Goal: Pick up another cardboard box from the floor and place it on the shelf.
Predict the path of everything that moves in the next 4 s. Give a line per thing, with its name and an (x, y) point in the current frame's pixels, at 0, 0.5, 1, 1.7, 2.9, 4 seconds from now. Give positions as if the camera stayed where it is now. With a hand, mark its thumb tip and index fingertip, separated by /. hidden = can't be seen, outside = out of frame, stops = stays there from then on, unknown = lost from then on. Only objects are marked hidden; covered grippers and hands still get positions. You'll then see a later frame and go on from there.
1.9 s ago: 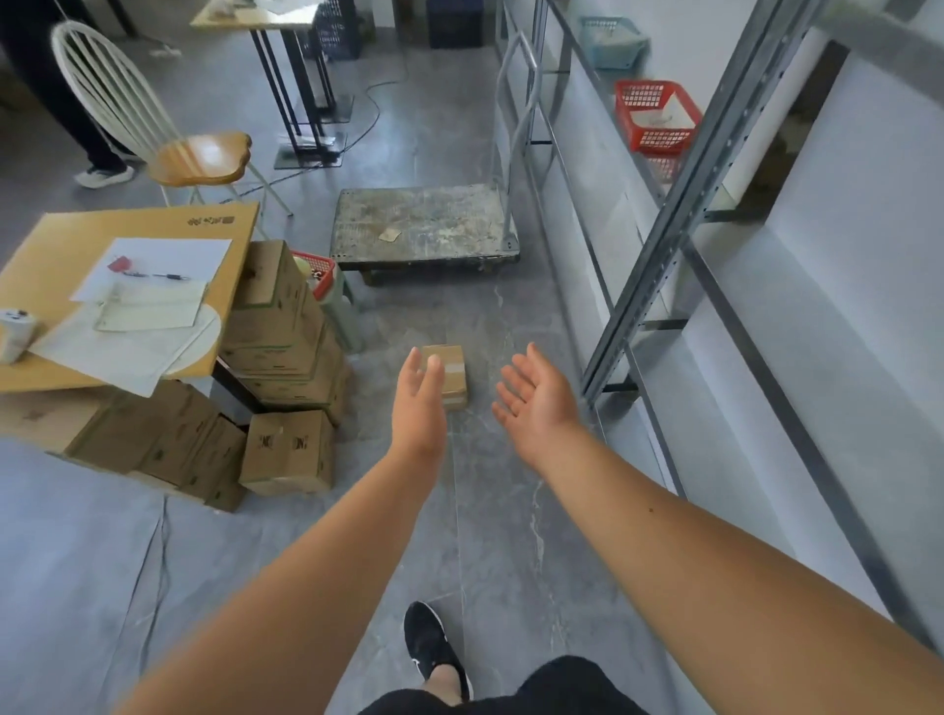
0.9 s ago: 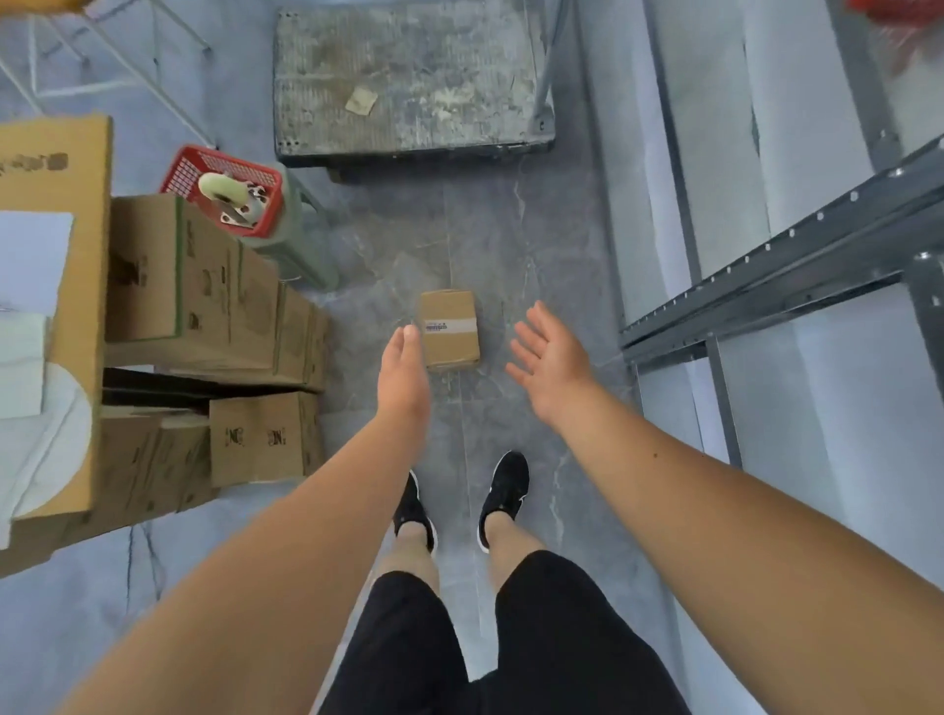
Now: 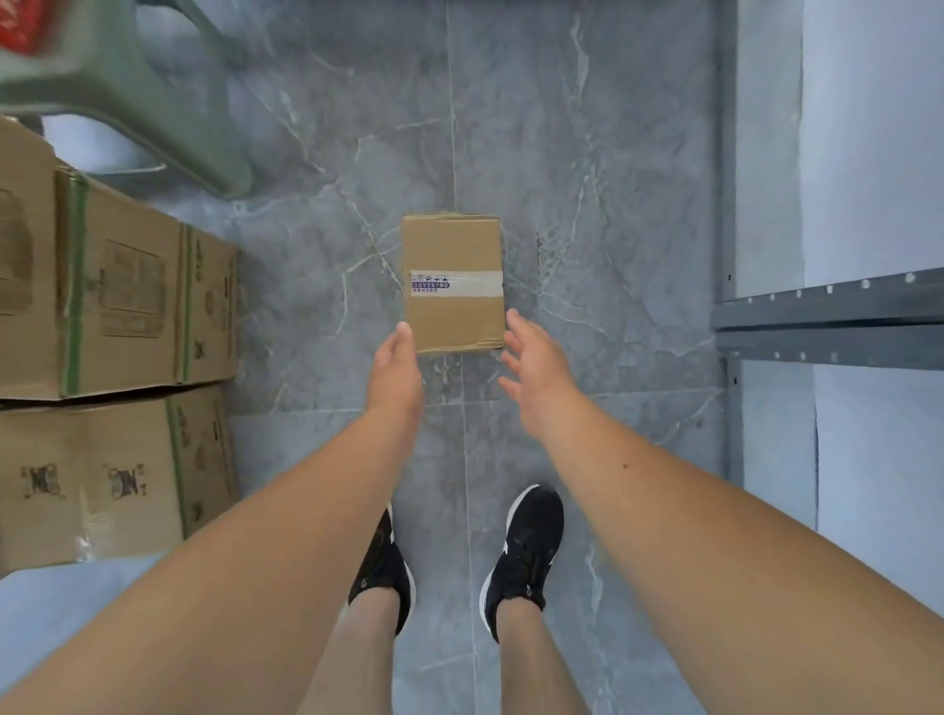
small taped cardboard box with labels: (453, 283) (453, 283) (454, 301) (448, 65) hidden hidden
left hand: (401, 324)/(398, 333) (409, 288)/(403, 297) (411, 265)/(416, 280) outside unknown
right hand: (505, 312)/(506, 317) (488, 285)/(501, 288) (473, 288)/(506, 293) outside/(551, 25) unknown

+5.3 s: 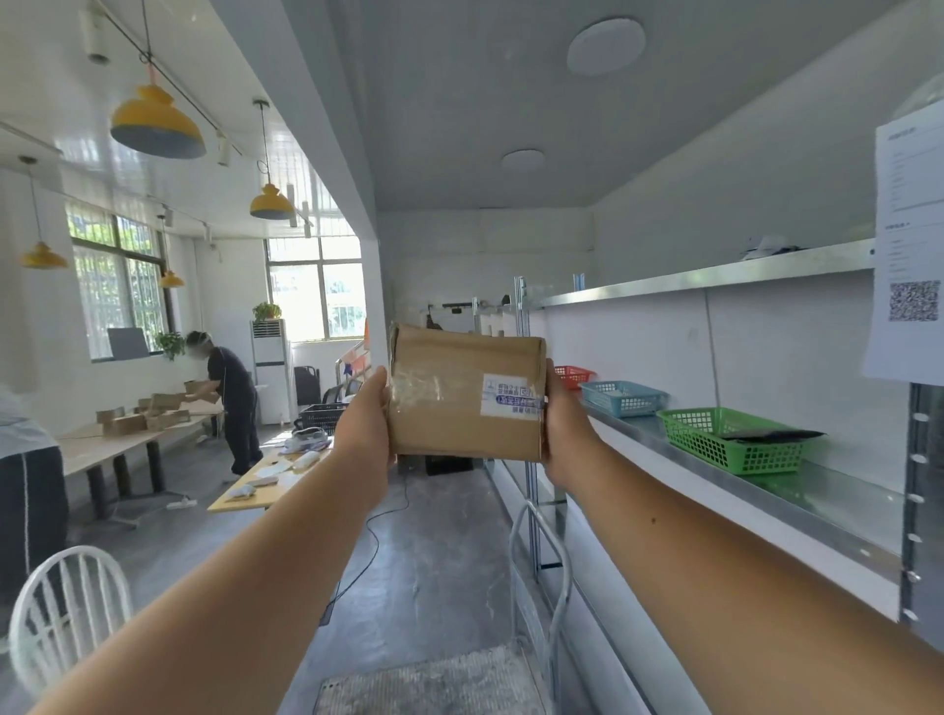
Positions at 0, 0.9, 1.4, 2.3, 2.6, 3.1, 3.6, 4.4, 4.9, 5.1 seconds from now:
small taped cardboard box with labels: (468, 394) (469, 424) (462, 420) (452, 402) (454, 406) (440, 406) (421, 398) (427, 398) (440, 390) (448, 398)
left hand: (388, 370)/(406, 385) (393, 372)/(434, 391) (394, 384)/(420, 395) (386, 444)/(386, 378) (391, 393)/(392, 369) (407, 415)/(381, 374) (371, 373)/(314, 359) (301, 398)/(324, 412) (332, 435)/(352, 408) (333, 445)/(339, 391)
right hand: (539, 359)/(506, 379) (525, 378)/(496, 383) (523, 406)/(497, 396) (491, 368)/(483, 387) (484, 393)/(484, 400) (470, 423)/(484, 423) (464, 441)/(484, 421) (470, 417)/(475, 400) (490, 422)/(494, 412) (509, 407)/(514, 409)

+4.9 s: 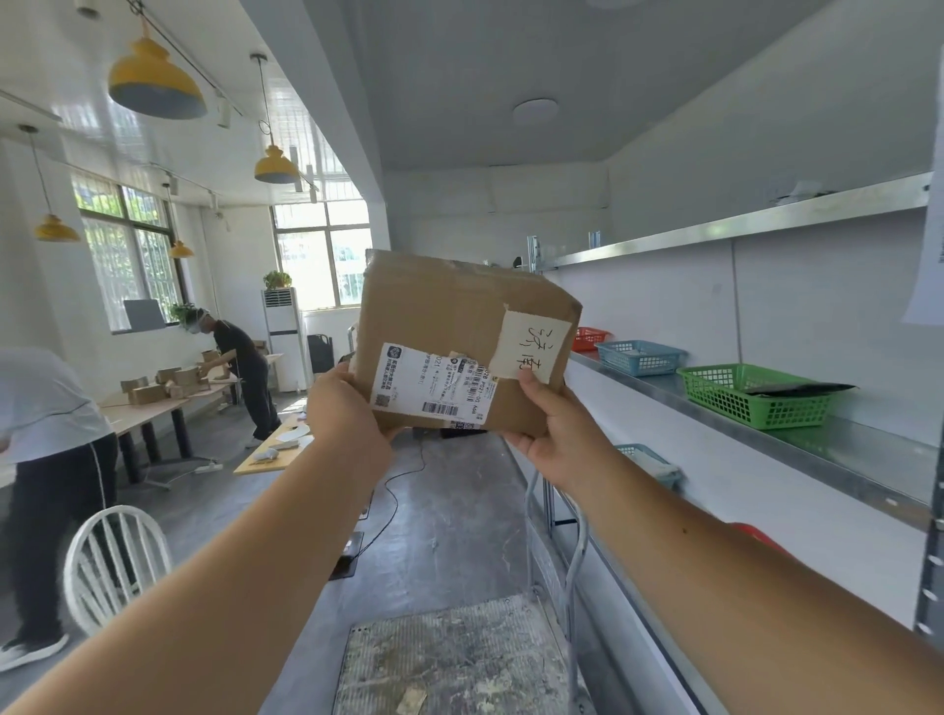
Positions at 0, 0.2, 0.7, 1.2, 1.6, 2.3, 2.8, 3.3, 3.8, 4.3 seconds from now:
small taped cardboard box with labels: (463, 345) (472, 352) (479, 360) (462, 334) (464, 326) (486, 355) (494, 381) (577, 411) (764, 465) outside
left hand: (357, 391)/(376, 364) (359, 400)/(362, 348) (342, 334)/(399, 364) (371, 364)/(403, 386) (361, 321)/(392, 333) (419, 360)/(416, 339) (431, 383)/(435, 362) (504, 416)/(513, 388) (686, 456)/(687, 430) (932, 519)/(913, 476)
right hand: (515, 376)/(517, 367) (534, 360)/(537, 364) (530, 346)/(538, 351) (526, 335)/(496, 347) (545, 308)/(492, 316) (563, 344)/(516, 347) (571, 366)/(532, 367) (658, 407)/(621, 403) (875, 467)/(824, 467) outside

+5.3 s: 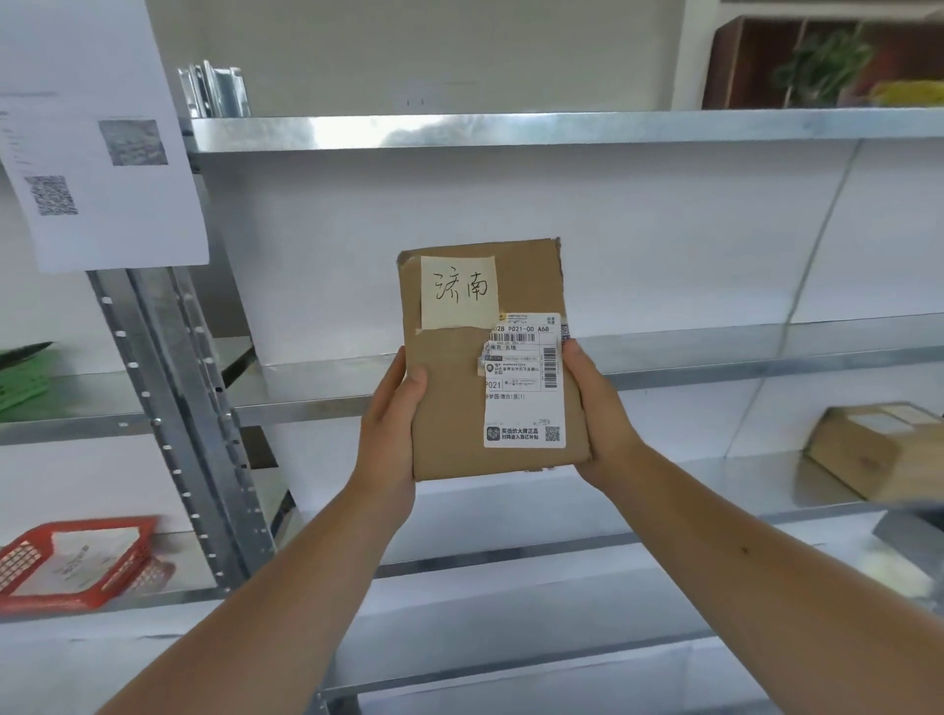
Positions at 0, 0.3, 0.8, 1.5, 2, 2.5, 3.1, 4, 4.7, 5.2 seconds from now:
small taped cardboard box with labels: (491, 358) (637, 354) (842, 357) (889, 305) outside outside outside outside outside outside
left hand: (425, 363)/(431, 344) (580, 355)/(570, 337) (788, 354)/(766, 337) (853, 299)/(808, 290) outside/(903, 285) outside outside outside outside outside
right hand: (562, 340)/(515, 348) (715, 337)/(658, 347) (935, 348)/(867, 352) outside/(912, 307) outside outside outside outside outside outside

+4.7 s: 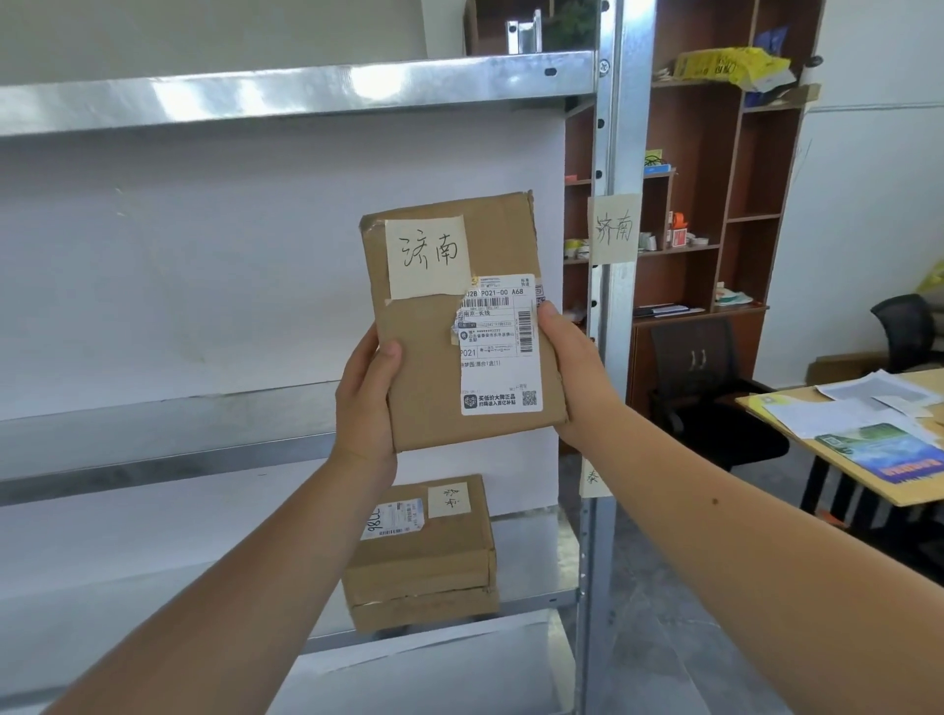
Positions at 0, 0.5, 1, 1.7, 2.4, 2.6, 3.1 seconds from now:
small taped cardboard box with labels: (462, 323) (437, 331) (406, 373) (395, 375) (376, 369) (368, 364) (363, 361)
left hand: (399, 340)/(395, 325) (367, 334)/(377, 340) (330, 350)/(367, 371) (319, 375)/(281, 370) (322, 384)/(272, 351) (302, 391)/(259, 350) (291, 387)/(282, 353)
right hand: (534, 309)/(513, 309) (506, 310)/(471, 324) (466, 357)/(459, 319) (439, 370)/(417, 335) (393, 371)/(392, 344) (406, 368)/(439, 316) (411, 386)/(433, 305)

